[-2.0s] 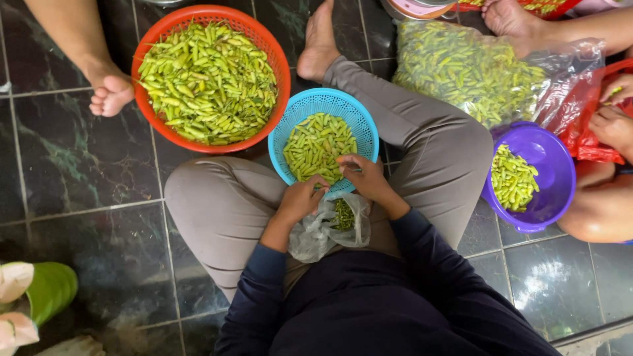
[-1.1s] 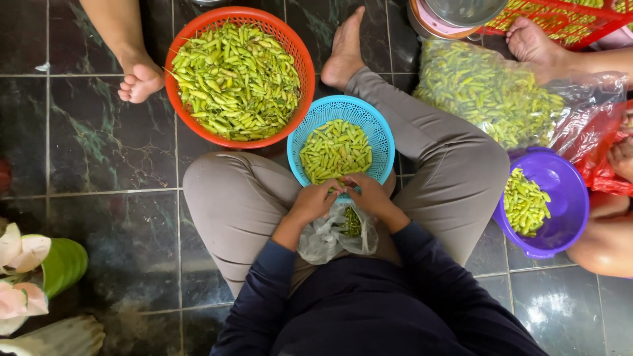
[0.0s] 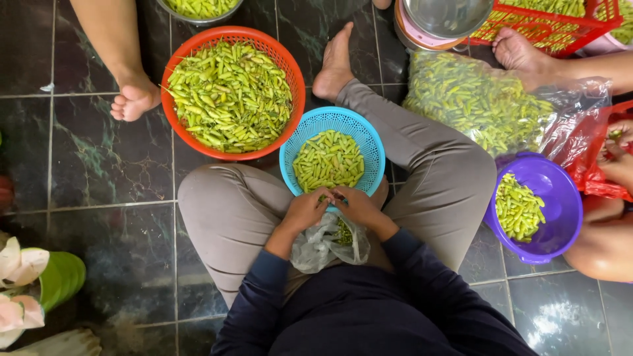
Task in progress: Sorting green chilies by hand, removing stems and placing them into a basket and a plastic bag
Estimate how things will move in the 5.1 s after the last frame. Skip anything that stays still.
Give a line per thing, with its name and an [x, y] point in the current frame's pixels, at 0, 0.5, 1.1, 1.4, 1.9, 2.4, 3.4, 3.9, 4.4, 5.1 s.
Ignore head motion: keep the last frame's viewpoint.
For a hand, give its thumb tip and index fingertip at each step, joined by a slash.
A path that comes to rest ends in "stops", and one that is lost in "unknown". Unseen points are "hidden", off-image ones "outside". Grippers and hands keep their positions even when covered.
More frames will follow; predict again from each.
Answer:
green chili: hidden hidden hidden hidden hidden hidden hidden hidden [290, 142] [336, 191]
right hand: [334, 199]/[329, 192] [334, 196]/[329, 189] [333, 191]/[329, 188] [333, 190]/[328, 185] [332, 192]/[328, 188] [329, 211]/[328, 176] [259, 80]/[265, 69] [231, 90]/[220, 83] [286, 138]/[282, 127] [344, 188]/[337, 181]

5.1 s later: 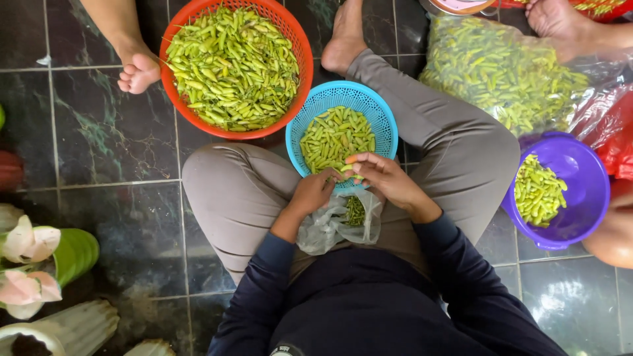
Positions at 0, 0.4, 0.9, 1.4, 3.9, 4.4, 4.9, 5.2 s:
green chili: [347, 169] [344, 176] [341, 178] [346, 182] [338, 177] [340, 172] [334, 173] [330, 171]
left hand: [332, 177]/[339, 178] [333, 181]/[339, 181] [339, 186]/[341, 176] [347, 185]/[346, 195] [339, 181]/[335, 176] [339, 178]/[338, 164] [333, 174]/[334, 166] [329, 174]/[330, 165]
right hand: [355, 167]/[348, 159] [355, 176]/[348, 164] [346, 173]/[340, 167] [347, 176]/[347, 172] [287, 65]/[351, 8] [341, 12]/outside [374, 191]/[366, 178] [352, 144]/[349, 127]

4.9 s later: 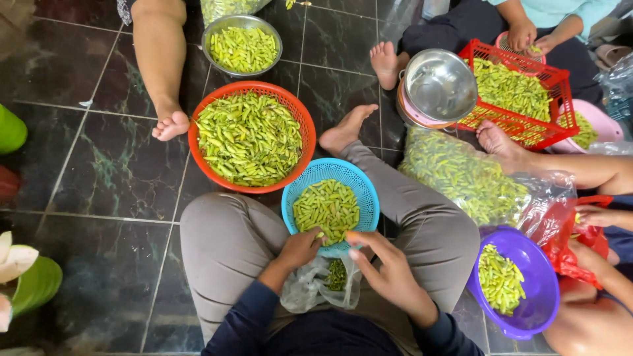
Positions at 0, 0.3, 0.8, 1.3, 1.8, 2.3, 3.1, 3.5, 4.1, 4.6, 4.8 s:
green chili: hidden hidden hidden hidden hidden hidden [325, 240] [326, 230] [326, 234] [318, 226] hidden
left hand: [319, 236]/[321, 229] [316, 236]/[317, 228] [317, 235]/[316, 238] [314, 239]/[318, 236] [323, 241]/[326, 241] [324, 249]/[327, 252] [318, 241]/[323, 240] [324, 239]/[324, 227] [323, 237]/[326, 236] [317, 231]/[316, 220] [316, 232]/[316, 215]
right hand: [360, 247]/[354, 235] [343, 208]/[341, 194] [313, 231]/[313, 222] [330, 217]/[329, 208] [270, 157]/[265, 149] [257, 136]/[252, 132] [327, 236]/[326, 231] [331, 225]/[330, 223] [333, 226]/[333, 221] [327, 254]/[325, 242] [311, 221]/[309, 211]

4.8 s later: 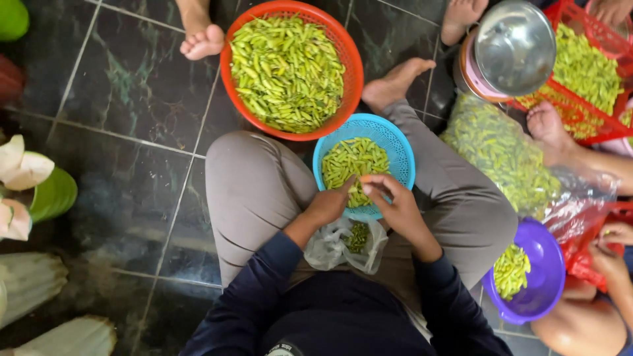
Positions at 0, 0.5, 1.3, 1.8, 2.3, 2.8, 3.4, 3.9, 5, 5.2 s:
green chili: hidden hidden [343, 155] [356, 199] [355, 201] [355, 204] hidden hidden hidden hidden
left hand: [348, 194]/[351, 176] [345, 200]/[351, 182] [342, 201]/[348, 186] [353, 203]/[360, 189] [351, 205]/[356, 196] [350, 204]/[357, 197] [350, 210]/[354, 200] [350, 217]/[356, 215] [348, 207]/[353, 207] [349, 207]/[352, 207]
right hand: [361, 189]/[361, 178] [274, 69]/[264, 60] [348, 152]/[349, 149] [359, 200]/[362, 193] [359, 203]/[364, 200] [367, 229]/[364, 219] [372, 174]/[372, 159] [262, 105]/[250, 94] [328, 113]/[325, 105] [321, 112]/[320, 104]

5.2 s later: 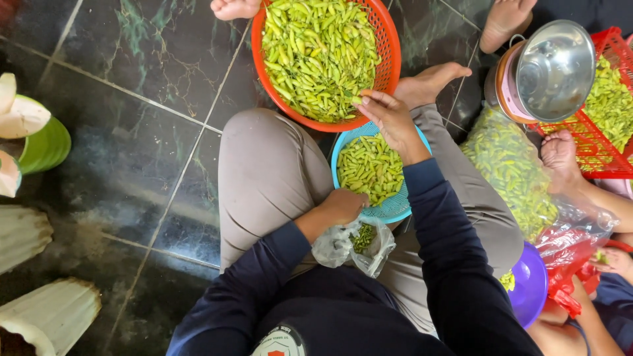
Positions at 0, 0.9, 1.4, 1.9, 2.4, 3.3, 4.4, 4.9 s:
green chili: [356, 100] [374, 202] [380, 203] [380, 195] [373, 203] stops
left hand: [364, 202]/[365, 202] [362, 207]/[349, 214] [371, 210]/[372, 203] [375, 204]/[382, 191] [368, 210]/[369, 208] [365, 201]/[371, 204] [364, 204]/[368, 188] [366, 204]/[369, 193]
right hand: [363, 101]/[363, 91] [371, 208]/[372, 194] [386, 208]/[385, 200] [387, 198]/[384, 191] [383, 200]/[378, 203] [396, 239]/[390, 231] [379, 198]/[382, 190] [383, 200]/[386, 193]

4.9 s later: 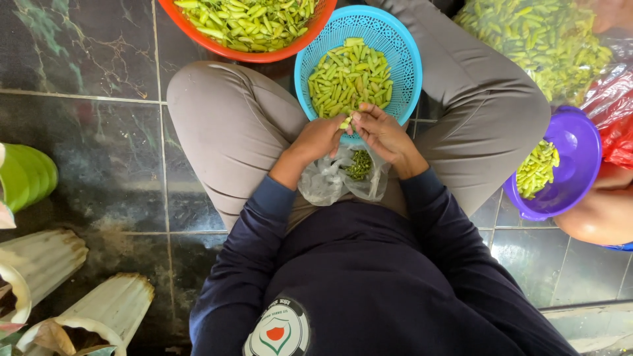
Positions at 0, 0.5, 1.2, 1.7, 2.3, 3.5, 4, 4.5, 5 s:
green chili: hidden hidden hidden [293, 60] [336, 120] hidden hidden hidden hidden
green chili: hidden hidden hidden hidden hidden hidden [319, 67] [340, 120] [342, 123]
left hand: [340, 127]/[344, 113] [338, 119]/[338, 100] [341, 133]/[345, 119] [336, 131]/[339, 111] [338, 132]/[341, 136] [338, 132]/[343, 127] [337, 124]/[343, 122] [337, 126]/[339, 112] [339, 126]/[343, 117]
right hand: [358, 116]/[362, 108] [362, 156]/[360, 140] [252, 19]/[239, 9] [302, 58]/[292, 49] [337, 120]/[333, 115] [238, 26]/[225, 11] [323, 66]/[319, 59] [348, 108]/[340, 106] [346, 114]/[348, 116]

